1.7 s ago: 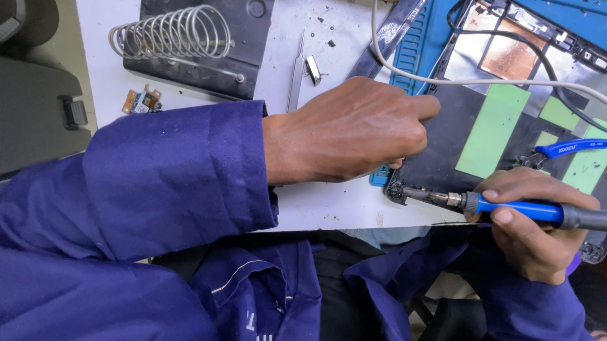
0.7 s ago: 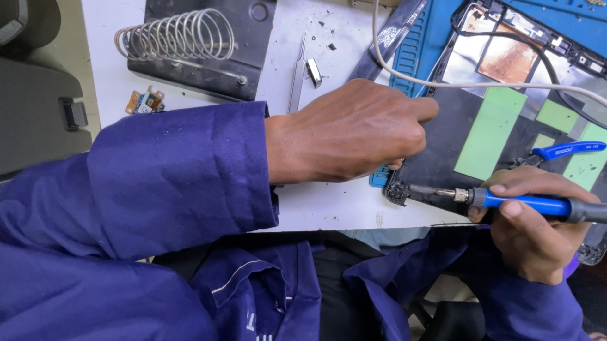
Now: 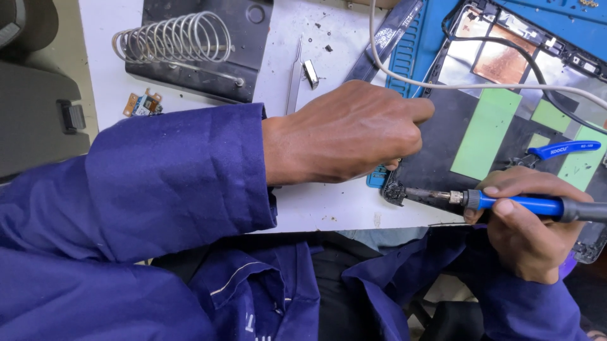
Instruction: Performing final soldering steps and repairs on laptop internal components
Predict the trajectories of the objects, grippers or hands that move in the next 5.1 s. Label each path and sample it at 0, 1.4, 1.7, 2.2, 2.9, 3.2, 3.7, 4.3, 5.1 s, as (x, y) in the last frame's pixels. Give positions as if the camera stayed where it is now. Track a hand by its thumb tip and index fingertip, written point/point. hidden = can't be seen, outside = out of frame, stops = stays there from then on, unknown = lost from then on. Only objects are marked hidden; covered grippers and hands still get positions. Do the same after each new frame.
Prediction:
blue soldering iron: (507, 204) (509, 211) (510, 211) (512, 207) (515, 208) (515, 208) (570, 188) (565, 196) (595, 201)
long black plastic strip: (383, 45) (383, 45) (383, 45) (383, 45) (383, 45) (383, 45) (383, 45) (403, 24) (490, 283)
left hand: (382, 135)/(371, 150) (383, 140)/(372, 151) (383, 138)/(372, 149) (383, 141)/(372, 150) (384, 136)/(372, 149) (388, 141)/(369, 147) (409, 125)/(430, 131) (365, 78)/(390, 45) (433, 296)/(441, 294)
right hand: (492, 200)/(489, 190) (496, 209)/(492, 202) (496, 209)/(492, 199) (494, 204)/(493, 197) (500, 204)/(496, 195) (498, 202)/(490, 195) (543, 185)/(535, 181) (539, 191)/(529, 192) (542, 207)/(557, 193)

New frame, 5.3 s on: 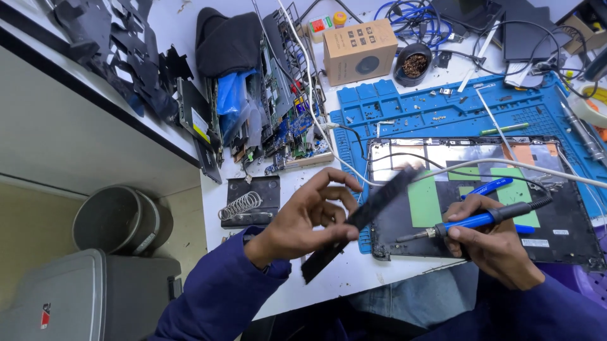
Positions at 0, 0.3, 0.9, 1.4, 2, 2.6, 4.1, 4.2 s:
blue soldering iron: (477, 221) (472, 228) (467, 236) (461, 232) (460, 228) (459, 225) (450, 234) (449, 234)
long black plastic strip: (360, 222) (356, 200) (356, 201) (340, 184) (334, 182) (333, 182) (348, 190) (348, 190)
left hand: (358, 236)/(357, 192) (371, 209)/(352, 175) (368, 213)/(349, 191) (350, 188)/(346, 178) (344, 184)/(336, 174) (344, 184)/(336, 175) (361, 204)/(360, 187) (360, 205)/(361, 188)
right hand: (449, 232)/(457, 225) (453, 235)/(451, 228) (449, 248)/(447, 238) (448, 241)/(437, 230) (452, 233)/(440, 224) (453, 230)/(442, 219) (442, 243)/(434, 237) (441, 243)/(434, 236)

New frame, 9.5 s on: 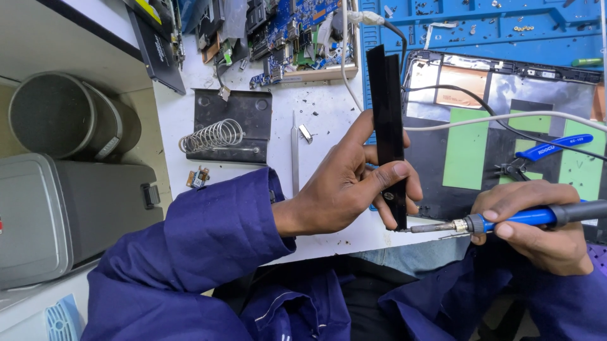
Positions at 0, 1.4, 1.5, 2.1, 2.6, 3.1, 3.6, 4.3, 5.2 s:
blue soldering iron: (515, 219) (537, 223) (533, 221) (537, 205) (527, 196) (526, 199) (525, 206) (524, 200) (515, 201)
long black plastic strip: (389, 138) (389, 158) (390, 158) (373, 143) (364, 137) (368, 135) (370, 144) (377, 138) (383, 135)
left hand: (408, 166)/(405, 143) (412, 174)/(406, 147) (412, 172)/(406, 149) (395, 157)/(387, 147) (388, 150)/(380, 144) (388, 145)/(378, 137) (388, 149)/(374, 142) (396, 150)/(388, 140) (397, 145)/(394, 140)
right hand: (495, 229)/(486, 216) (507, 228)/(496, 221) (506, 228)/(496, 220) (508, 212)/(496, 205) (504, 203)/(493, 199) (504, 203)/(493, 200) (504, 208)/(492, 205) (504, 200)/(484, 198) (495, 202)/(478, 199)

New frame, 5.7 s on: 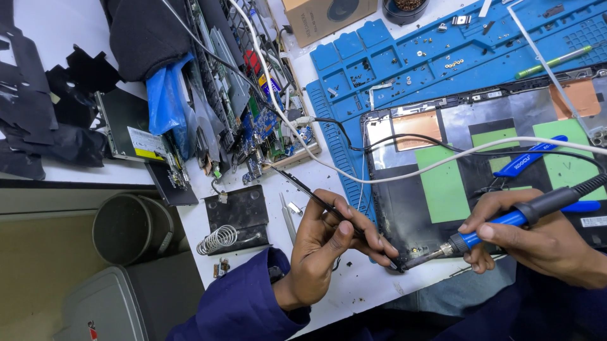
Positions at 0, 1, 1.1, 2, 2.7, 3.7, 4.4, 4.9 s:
blue soldering iron: (495, 228) (497, 226) (497, 226) (497, 234) (502, 282) (500, 281) (502, 267) (501, 270)
long black plastic strip: (336, 214) (333, 213) (333, 213) (325, 211) (344, 208) (350, 205) stops
left hand: (349, 223)/(349, 218) (344, 222)/(345, 217) (343, 223)/(344, 217) (333, 218)/(334, 213) (356, 228)/(363, 210) stops
right hand: (476, 230)/(461, 231) (475, 227)/(465, 230) (476, 228)/(464, 230) (480, 243)/(466, 235) (489, 294)/(467, 279) (495, 289)/(464, 277) (492, 283)/(469, 255) (489, 277)/(479, 255)

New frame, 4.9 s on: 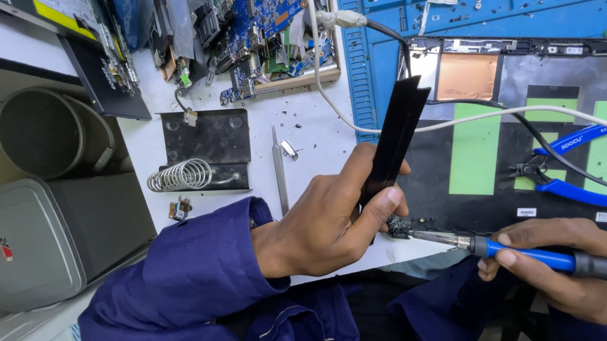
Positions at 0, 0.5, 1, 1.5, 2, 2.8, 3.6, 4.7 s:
blue soldering iron: (522, 255) (515, 258) (513, 262) (516, 263) (513, 264) (519, 249) (509, 245) (511, 256)
right hand: (504, 259)/(499, 235) (496, 262)/(491, 240) (488, 267)/(483, 248) (493, 264)/(485, 242) (490, 268)/(483, 245) (497, 257)/(496, 233) (488, 246)/(474, 233) (487, 258)/(480, 245)

